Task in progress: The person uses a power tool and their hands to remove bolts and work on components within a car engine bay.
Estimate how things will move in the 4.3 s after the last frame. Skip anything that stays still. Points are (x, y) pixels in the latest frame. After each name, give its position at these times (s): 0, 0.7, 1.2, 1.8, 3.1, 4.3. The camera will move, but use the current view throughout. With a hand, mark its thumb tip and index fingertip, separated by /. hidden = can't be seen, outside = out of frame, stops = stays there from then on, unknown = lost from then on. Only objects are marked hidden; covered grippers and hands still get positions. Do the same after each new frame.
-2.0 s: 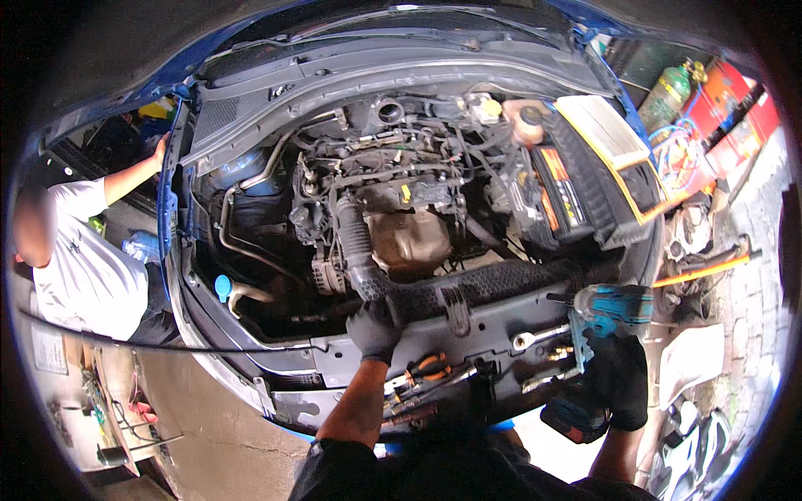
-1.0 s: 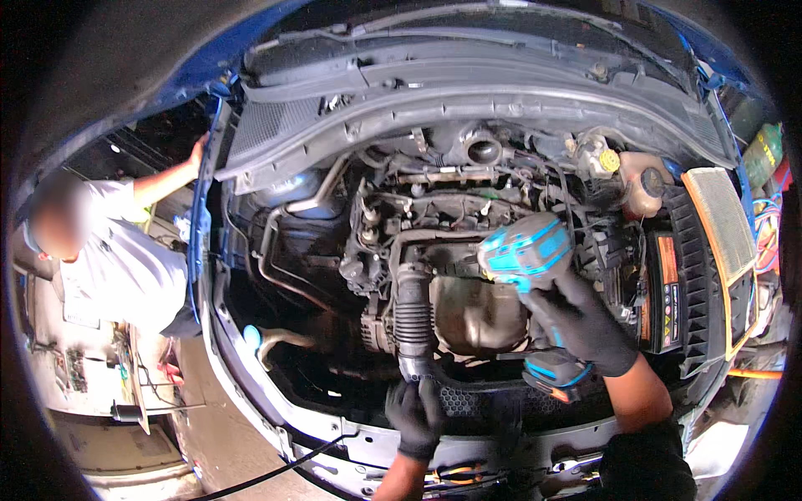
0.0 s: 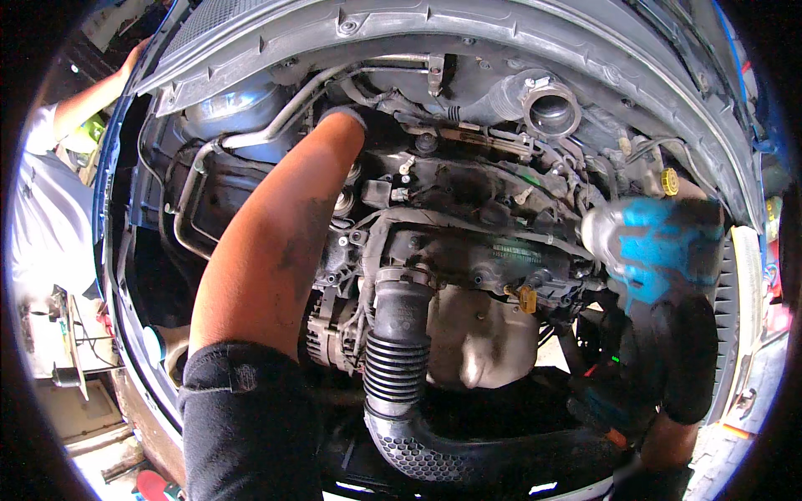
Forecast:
blue and black cordless impact driver: (649, 294) (451, 123) (444, 126) (436, 132) (433, 131) (428, 140)
right hand: (650, 296)/(650, 266) (417, 100)/(435, 113) (412, 103)/(428, 117) (397, 119)/(415, 123) (392, 109)/(412, 121) (404, 135)/(406, 131)

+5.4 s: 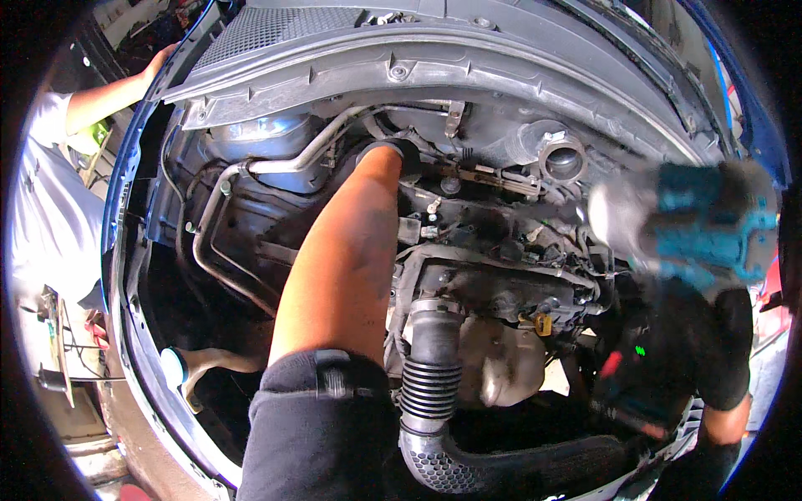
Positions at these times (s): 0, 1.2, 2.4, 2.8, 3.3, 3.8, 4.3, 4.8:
blue and black cordless impact driver: (677, 269) (715, 391) (701, 382) (624, 262) (503, 190) (501, 195) (502, 193) (479, 186)
left hand: (412, 178)/(411, 173) (409, 6)/outside (450, 184)/(443, 179) (442, 174)/(434, 171) (433, 174)/(427, 170) (454, 165)/(443, 170) (464, 164)/(449, 163) (435, 178)/(433, 172)
right hand: (690, 314)/(690, 277) (727, 404)/(712, 388) (702, 401)/(705, 378) (640, 263)/(629, 251) (482, 173)/(484, 176) (479, 174)/(477, 168) (476, 178)/(476, 185) (447, 161)/(446, 171)

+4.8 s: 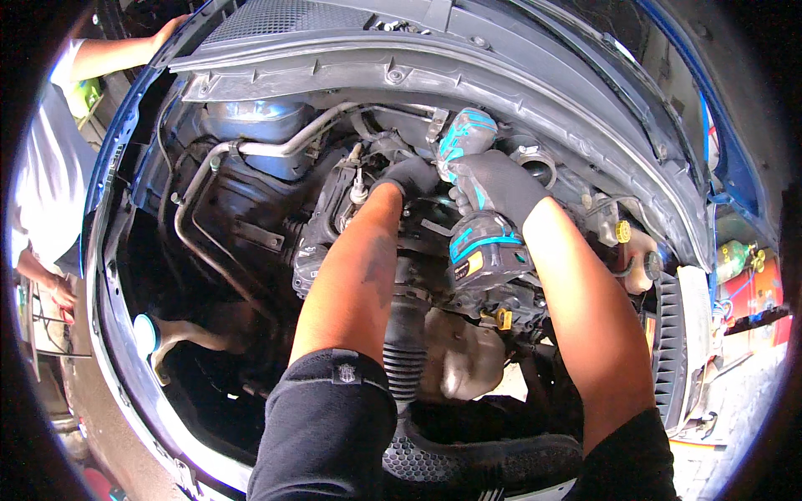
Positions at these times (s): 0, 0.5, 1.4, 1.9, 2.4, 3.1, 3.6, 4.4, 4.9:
blue and black cordless impact driver: (475, 190) (491, 196) (504, 198) (505, 202) (519, 208) (509, 203) (528, 202) (671, 395) (666, 399)
small metal bolt: hidden hidden hidden hidden hidden hidden (446, 167) (411, 17) hidden
left hand: (433, 180)/(432, 175) (451, 188)/(448, 183) (455, 186)/(453, 184) (436, 184)/(436, 180) (445, 196)/(453, 188) (454, 185)/(462, 183) (452, 180)/(446, 169) (426, 23)/(418, 14) (494, 233)/(492, 214)
right hand: (451, 164)/(448, 173) (465, 171)/(466, 179) (478, 172)/(479, 182) (481, 172)/(480, 181) (500, 180)/(494, 186) (489, 194)/(484, 186) (509, 201)/(504, 179) (655, 396)/(662, 372) (647, 398)/(655, 375)

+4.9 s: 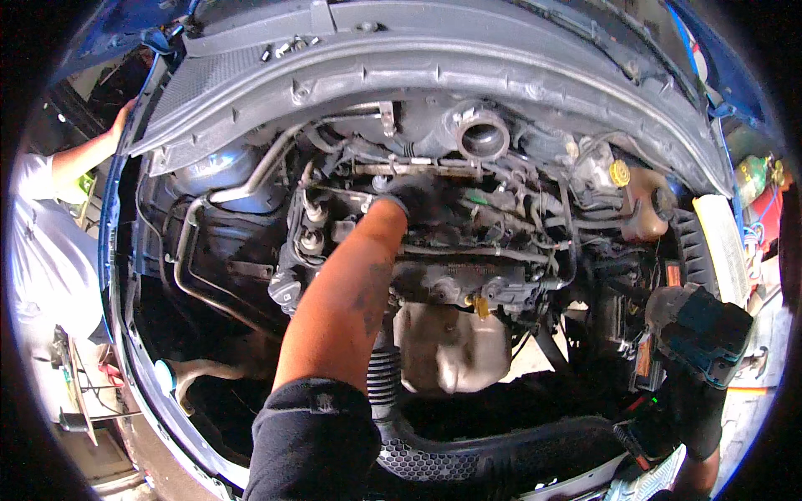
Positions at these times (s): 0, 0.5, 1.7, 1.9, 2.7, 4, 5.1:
blue and black cordless impact driver: (689, 361) (604, 264) (487, 180) (492, 179) (473, 186) (495, 188) (676, 371)
left hand: (455, 211)/(451, 191) (451, 206)/(456, 190) (428, 188)/(428, 181) (437, 186)/(435, 179) (433, 174)/(434, 173) (439, 182)/(444, 179) (304, 33)/(301, 17)
right hand: (666, 364)/(672, 332) (594, 282)/(595, 240) (454, 161)/(462, 174) (459, 176)/(473, 168) (433, 172)/(448, 182) (468, 199)/(478, 189) (663, 377)/(663, 333)

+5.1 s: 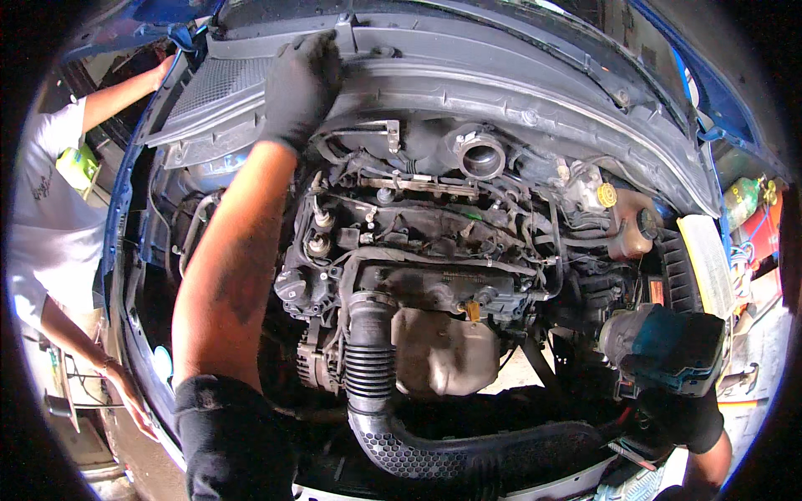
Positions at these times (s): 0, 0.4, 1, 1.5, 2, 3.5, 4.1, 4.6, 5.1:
blue and black cordless impact driver: (658, 373) (663, 358) (549, 217) (543, 215) (538, 214) (527, 207) (532, 215) (608, 249) (603, 277)
left hand: (333, 50)/(332, 35) (507, 193)/(513, 175) (494, 233)/(496, 208) (486, 224)/(490, 200) (489, 224)/(489, 199) (488, 219)/(484, 201) (494, 215)/(491, 203) (471, 207)/(469, 197) (463, 202)/(472, 194)
right hand: (645, 378)/(645, 339) (647, 359)/(655, 319) (540, 191)/(532, 195) (529, 189)/(526, 197) (517, 191)/(514, 187) (497, 192)/(498, 192) (506, 182)/(512, 182) (592, 244)/(592, 232) (589, 275)/(592, 267)

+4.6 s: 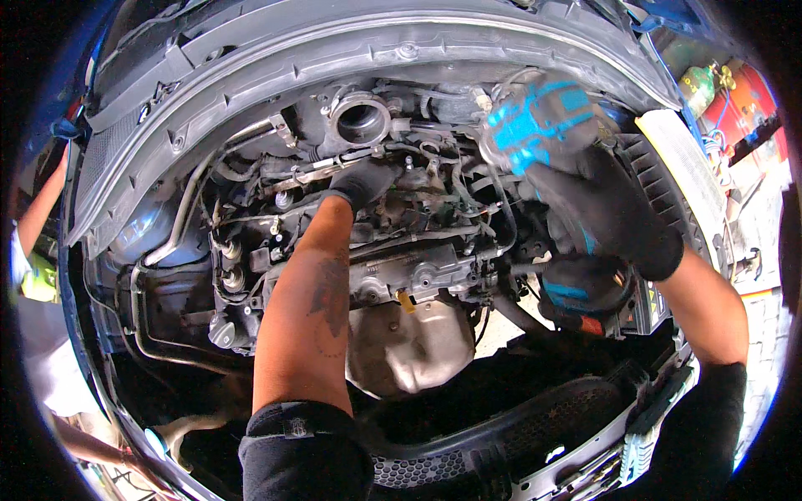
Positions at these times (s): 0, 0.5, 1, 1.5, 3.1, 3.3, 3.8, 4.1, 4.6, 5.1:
blue and black cordless impact driver: (558, 182) (564, 214) (555, 241) (553, 250) (473, 414) (482, 411) (486, 425) (478, 414) (470, 416) (470, 414)
left hand: (396, 174)/(393, 163) (388, 171)/(397, 159) (396, 164)/(398, 166) (381, 170)/(386, 159) (161, 73)/(163, 84) (252, 57)/(241, 37) (518, 220)/(498, 201) (498, 217)/(475, 217) (461, 200)/(459, 177) (434, 196)/(426, 195)
right hand: (532, 181)/(531, 165) (545, 217)/(547, 205) (537, 246)/(539, 233) (536, 254)/(537, 238) (448, 395)/(426, 408) (463, 383)/(452, 393) (471, 424)/(449, 411) (460, 413)/(433, 411) (459, 429)/(433, 410) (459, 438)/(428, 407)

